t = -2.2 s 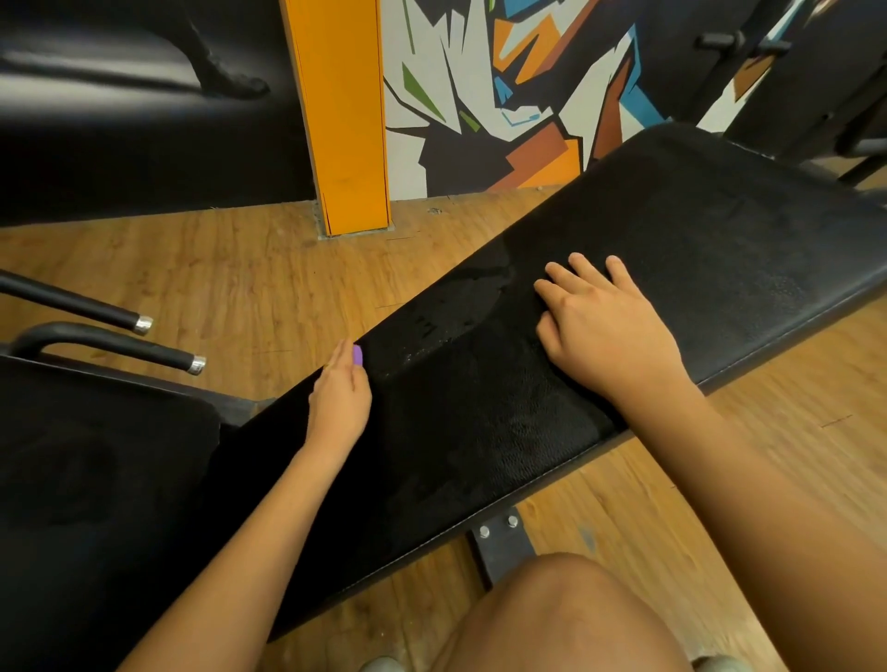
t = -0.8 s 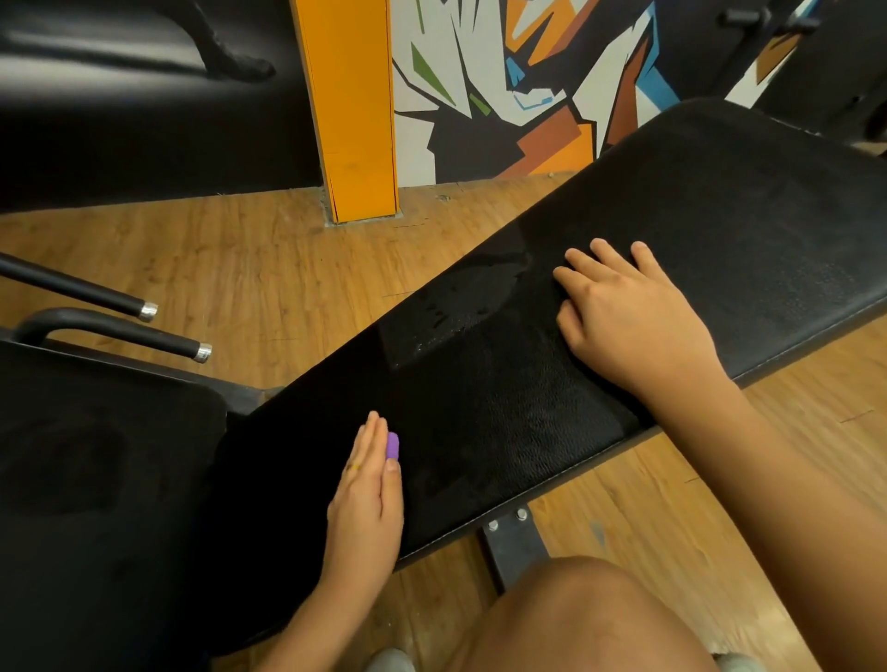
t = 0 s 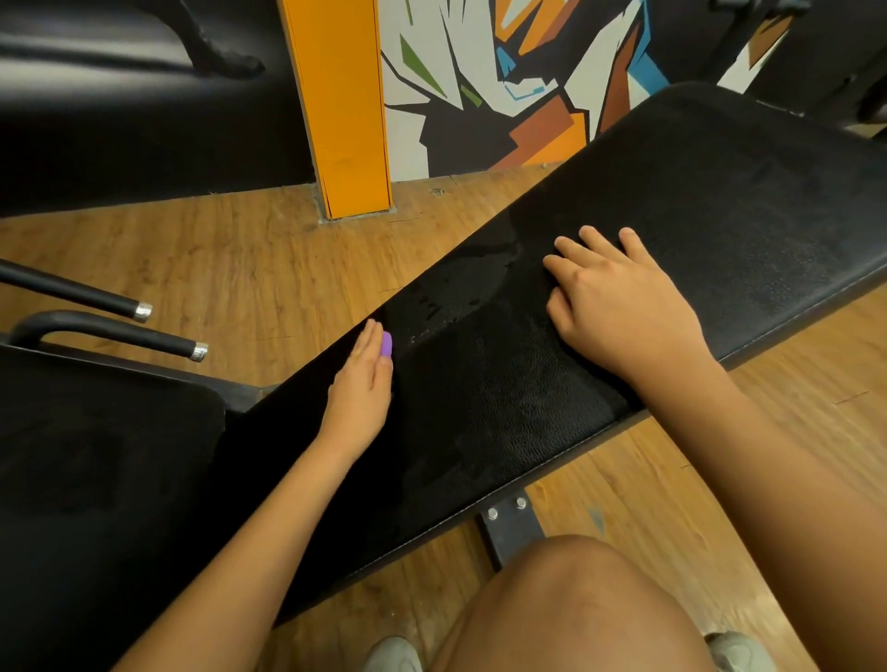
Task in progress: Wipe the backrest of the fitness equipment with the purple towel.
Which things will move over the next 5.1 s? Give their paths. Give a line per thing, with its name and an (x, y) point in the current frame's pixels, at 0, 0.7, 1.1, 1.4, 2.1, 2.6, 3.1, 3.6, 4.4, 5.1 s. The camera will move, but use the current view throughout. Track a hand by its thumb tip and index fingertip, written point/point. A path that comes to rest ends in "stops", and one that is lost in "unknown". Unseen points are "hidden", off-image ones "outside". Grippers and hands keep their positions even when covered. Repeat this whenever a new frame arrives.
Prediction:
purple towel with black trim: (385, 345) (385, 301) (401, 377) (395, 317) (396, 359) (474, 387) (385, 338) (374, 323) (403, 304) (409, 291)
left hand: (384, 357)/(375, 322) (386, 302)/(373, 282) (401, 386)/(385, 348) (391, 318)/(378, 294) (391, 362)/(384, 325) (465, 397)/(471, 346) (392, 348)/(386, 312) (374, 328)/(367, 302) (402, 313)/(393, 284) (408, 298)/(393, 274)

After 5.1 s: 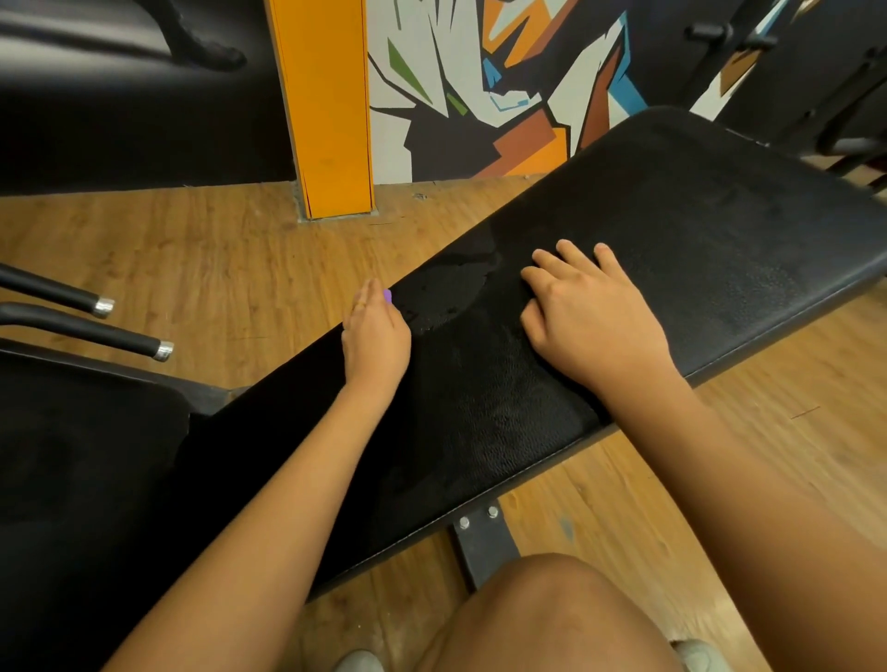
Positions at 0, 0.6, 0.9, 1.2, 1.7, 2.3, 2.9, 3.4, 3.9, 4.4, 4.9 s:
purple towel with black trim: (387, 298) (413, 369) (408, 375) (421, 337) (451, 314) (484, 289) (481, 309) (461, 313) (416, 339) (396, 357) (434, 300)
left hand: (385, 305)/(371, 280) (403, 358)/(378, 323) (357, 398)/(347, 363) (352, 397)/(336, 363) stops
right hand: (532, 300)/(537, 279) (526, 304)/(527, 272) (463, 335)/(453, 300) (380, 389)/(383, 340) (482, 302)/(471, 267) (491, 285)/(493, 255) (489, 309)/(491, 279) (468, 330)/(470, 307) (420, 390)/(402, 351) (399, 399)/(374, 356) (410, 355)/(404, 301)

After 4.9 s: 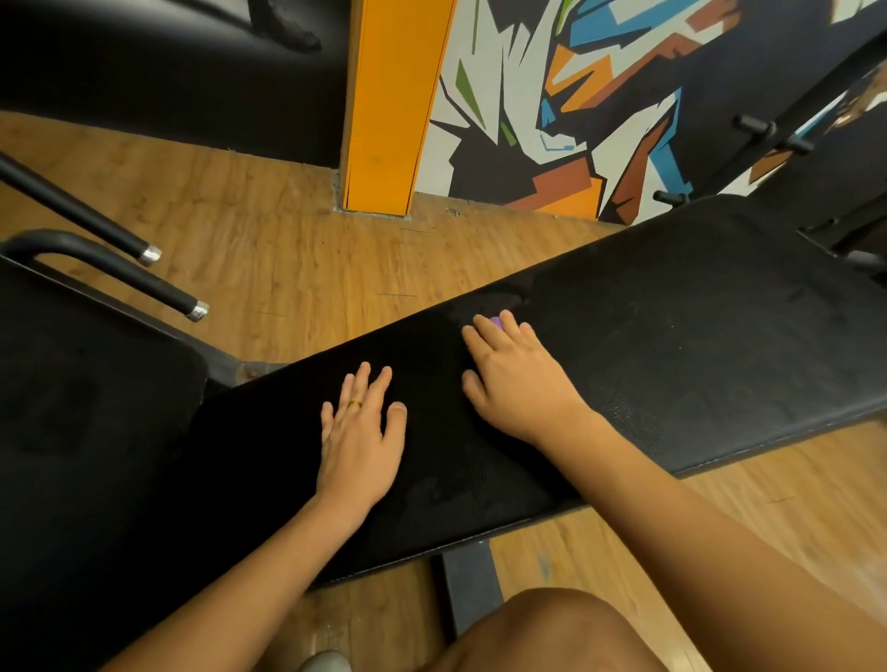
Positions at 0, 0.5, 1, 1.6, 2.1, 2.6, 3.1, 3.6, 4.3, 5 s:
purple towel with black trim: (496, 324) (503, 346) (471, 289) (459, 393) (496, 294) (542, 270) (521, 316) (591, 254) (324, 454) (165, 579)
left hand: (395, 399)/(383, 364) (497, 339)/(477, 311) (468, 291)/(457, 264) (466, 398)/(450, 352) (496, 305)/(495, 273) (539, 269)/(541, 241) (517, 323)/(518, 287) (585, 256)/(595, 229) (306, 476)/(312, 430) (171, 593)/(149, 559)
right hand: (464, 372)/(466, 319) (562, 376)/(559, 342) (559, 377)/(559, 341) (559, 378)/(561, 345) (562, 375)/(562, 345) (561, 374)/(564, 349) (560, 375)/(561, 344) (565, 376)/(564, 355) (556, 377)/(557, 339) (560, 379)/(560, 342)

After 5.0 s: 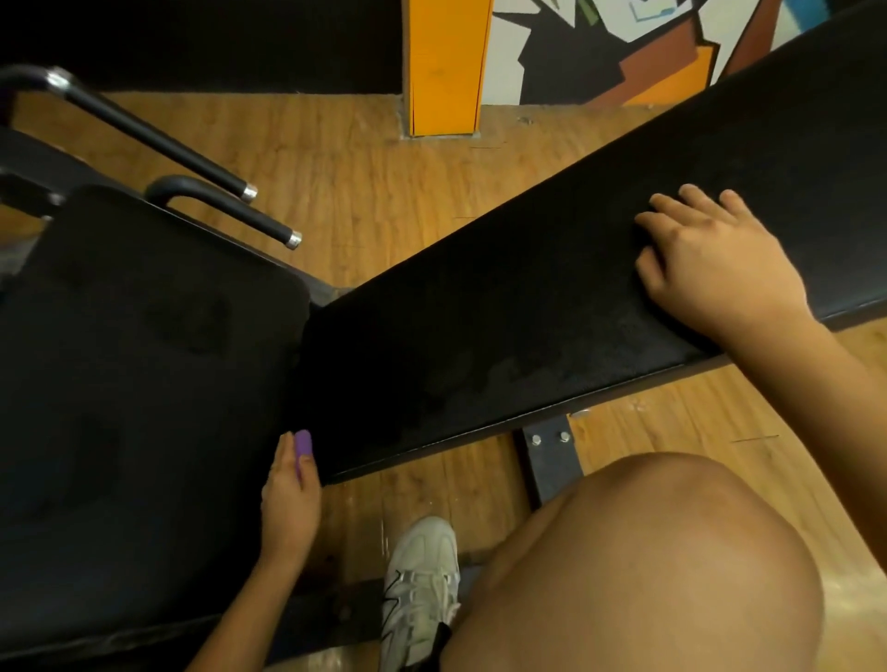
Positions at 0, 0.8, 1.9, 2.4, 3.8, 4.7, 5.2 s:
purple towel with black trim: (302, 445) (295, 455) (518, 350) (527, 364) (637, 301) (701, 287) (722, 266)
left hand: (307, 454)/(288, 431) (302, 466)/(281, 445) (528, 360)/(500, 322) (518, 362)/(512, 320) (475, 368)/(478, 324) (478, 378)/(475, 326) (478, 367)/(473, 320)
right hand: (642, 251)/(644, 216) (625, 258)/(630, 216) (627, 257)/(630, 213) (578, 332)/(553, 309) (651, 322)/(647, 292) (727, 301)/(716, 275) (759, 282)/(756, 253)

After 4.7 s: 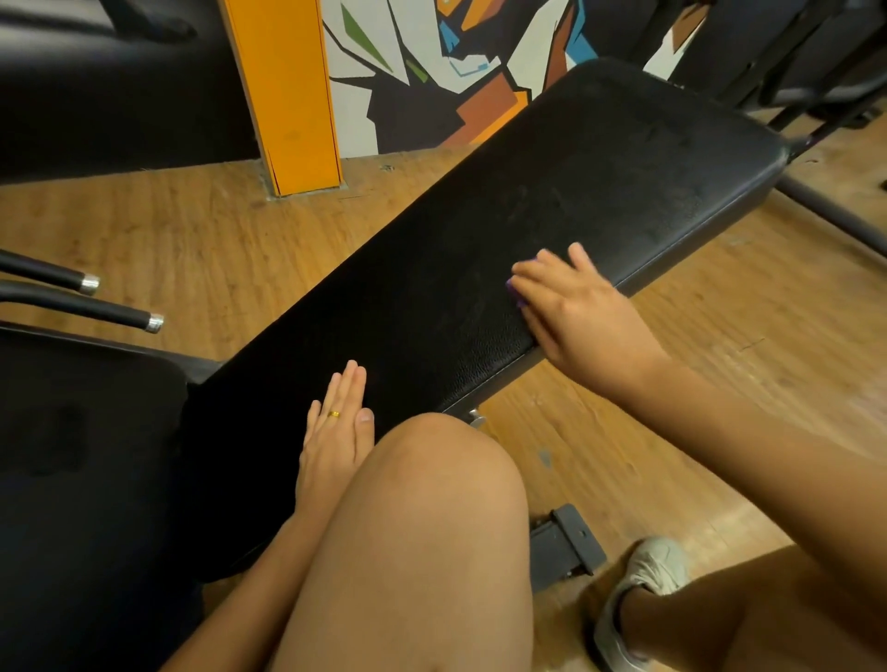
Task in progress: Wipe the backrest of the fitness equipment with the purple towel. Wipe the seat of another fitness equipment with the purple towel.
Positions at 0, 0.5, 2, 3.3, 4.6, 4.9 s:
purple towel with black trim: (514, 292) (526, 272) (587, 153) hidden hidden hidden
left hand: (364, 416)/(352, 367) (361, 406)/(346, 363) (511, 272)/(499, 228) unknown
right hand: (533, 299)/(523, 280) (552, 280)/(547, 257) (602, 161)/(595, 133) unknown

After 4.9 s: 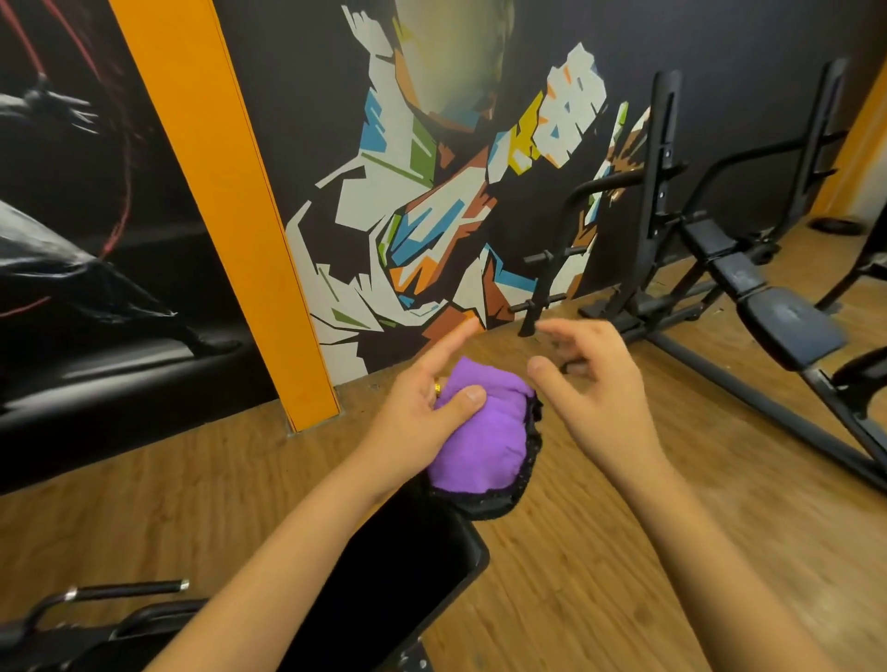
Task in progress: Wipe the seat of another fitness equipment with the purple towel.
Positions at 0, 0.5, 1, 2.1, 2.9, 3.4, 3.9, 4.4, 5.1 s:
purple towel with black trim: (485, 436) (510, 435) (567, 426) (639, 298) (714, 241) (734, 210) (730, 217) (708, 217) (699, 223)
left hand: (488, 387)/(483, 318) (505, 418)/(516, 374) (547, 375)/(546, 362) (594, 317)/(639, 275) (678, 251)/(715, 233) (715, 216)/(739, 201) (719, 218)/(733, 209) (698, 219)/(711, 212) (707, 225)/(703, 226)
right hand: (532, 357)/(528, 320) (535, 429)/(537, 377) (584, 387)/(591, 367) (672, 297)/(668, 277) (750, 251)/(757, 234) (747, 231)/(757, 222) (753, 233)/(761, 228) (736, 236)/(743, 234) (717, 248)/(725, 249)

